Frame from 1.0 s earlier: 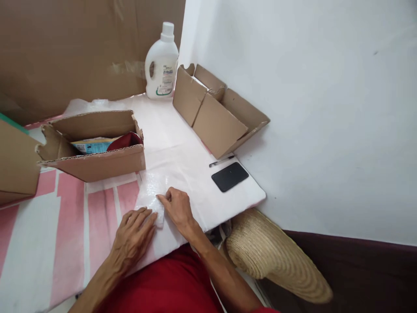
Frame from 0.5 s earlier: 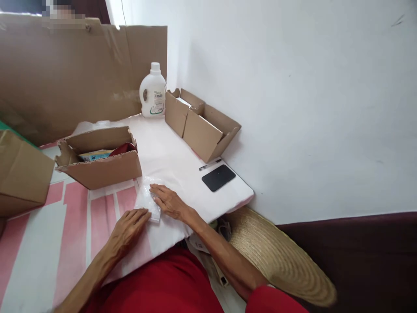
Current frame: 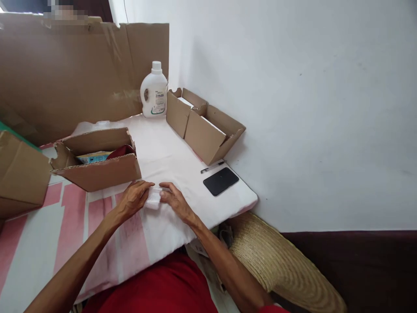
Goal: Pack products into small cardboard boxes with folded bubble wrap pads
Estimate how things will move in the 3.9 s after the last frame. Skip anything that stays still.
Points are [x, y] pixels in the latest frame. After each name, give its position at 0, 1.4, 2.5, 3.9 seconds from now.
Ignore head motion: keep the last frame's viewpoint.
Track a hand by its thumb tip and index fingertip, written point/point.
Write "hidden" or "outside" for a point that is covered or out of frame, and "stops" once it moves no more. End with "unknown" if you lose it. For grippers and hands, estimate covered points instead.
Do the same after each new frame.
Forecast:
cardboard box with colorful packets: [97, 163] [97, 163] [97, 163] [110, 168]
bubble wrap sheet: [153, 197] [158, 206] [89, 145] outside
left hand: [148, 190]/[155, 186] [149, 220]/[150, 203] [93, 188]/[90, 174] [63, 184]/[78, 173]
right hand: [161, 192]/[158, 187] [161, 207]/[166, 192] [102, 147]/[100, 150] [148, 145]/[140, 147]

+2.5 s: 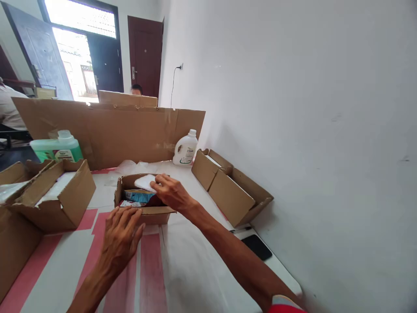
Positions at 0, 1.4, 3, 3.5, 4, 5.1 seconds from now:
cardboard box with colorful packets: [143, 203] [142, 202] [11, 275] [46, 243] stops
cardboard box with white product carton: [238, 197] [238, 197] [238, 197] [238, 197] [233, 193] [167, 209]
bubble wrap sheet: [146, 183] outside stops
left hand: [140, 221]/[142, 208] [111, 209]/[119, 201] unknown
right hand: [156, 187]/[152, 188] [189, 194]/[176, 191] [55, 241]/[68, 219] [77, 265]/[85, 237] [240, 195]/[242, 187] [187, 210]/[183, 213]

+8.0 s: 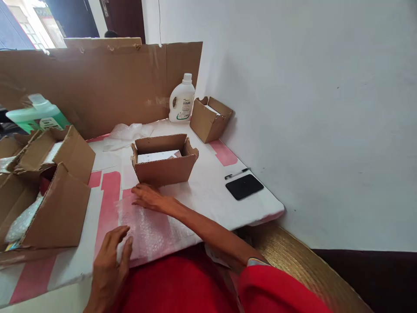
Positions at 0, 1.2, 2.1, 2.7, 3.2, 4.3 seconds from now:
bubble wrap sheet: [145, 226] [153, 233] [148, 238] [150, 230] [151, 222] [151, 218]
left hand: [127, 241]/[125, 229] [131, 274]/[131, 238] [115, 252]/[117, 250] [120, 246]/[117, 247] [146, 252]/[148, 231] [127, 253]/[132, 244]
right hand: [132, 203]/[133, 200] [189, 249]/[178, 215] [192, 232]/[187, 234] [186, 222]/[188, 229] [150, 262]/[148, 234] [180, 215]/[180, 218]

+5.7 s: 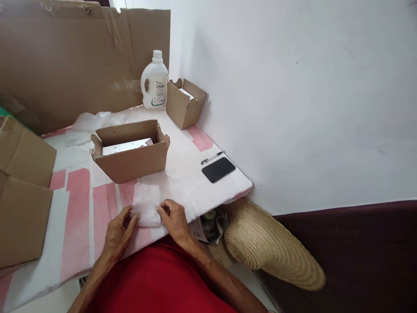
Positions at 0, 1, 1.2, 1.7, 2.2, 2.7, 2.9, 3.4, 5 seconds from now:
cardboard box with white product carton: [130, 152] [130, 152] [130, 152] [130, 152] [130, 152] [130, 152] [130, 152] [130, 152] [62, 178]
bubble wrap sheet: [147, 205] [148, 201] [149, 198] [149, 196] [149, 201] [131, 127] [136, 142] [136, 142] [36, 141]
left hand: [138, 215]/[135, 210] [137, 220]/[147, 214] [142, 200]/[148, 196] [144, 191]/[147, 187] [144, 210]/[149, 197] [114, 146]/[115, 123] [134, 146]/[140, 139] [141, 156]/[139, 152] [92, 211]/[44, 211]
right hand: [158, 209]/[160, 215] [153, 200]/[148, 197] [157, 201]/[149, 201] [154, 206]/[150, 195] [158, 203]/[152, 201] [141, 127]/[139, 129] [140, 144]/[140, 145] [137, 146]/[145, 152] [97, 140]/[89, 147]

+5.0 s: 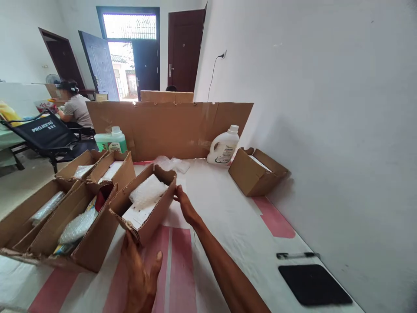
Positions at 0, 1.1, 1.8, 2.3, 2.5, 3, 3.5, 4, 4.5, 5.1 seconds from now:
cardboard box with white product carton: [145, 205] [135, 176] stops
cardboard box with white product carton: [255, 172] [255, 172] [255, 172] [248, 179] [245, 183] [201, 211] [200, 221] [191, 208] [196, 210] [196, 210]
bubble wrap sheet: [164, 163] [167, 163] [186, 162] [181, 166] [177, 170] [156, 219] [172, 262] [172, 262] [178, 297] [193, 271]
left hand: [153, 250]/[127, 229] [170, 217]/[156, 199] [185, 176]/[176, 165] [172, 167]/[168, 163] [170, 166]/[168, 166] [144, 210]/[142, 220] [164, 230]/[157, 214] [166, 230]/[160, 217] [167, 264]/[166, 252] [178, 282]/[192, 272]
right hand: [180, 186]/[167, 185] [159, 171]/[160, 167] [194, 170]/[194, 163] unknown

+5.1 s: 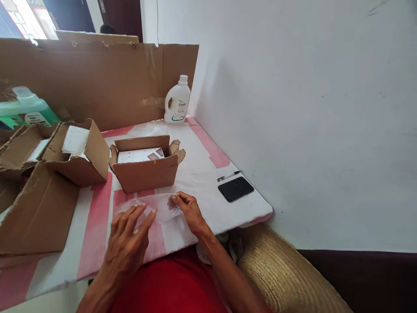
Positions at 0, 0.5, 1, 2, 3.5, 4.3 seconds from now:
bubble wrap sheet: [149, 211] [152, 216] [163, 216] [160, 230] [167, 213] [167, 207]
left hand: [140, 225]/[149, 213] [159, 237]/[163, 240] [150, 221]/[150, 203] [127, 258]/[139, 236] [148, 235]/[147, 216] [146, 229]/[152, 225]
right hand: [172, 196]/[171, 204] [175, 195]/[178, 205] [133, 229]/[141, 199] [196, 246]/[182, 222] [161, 233]/[166, 210] [177, 223]/[179, 197]

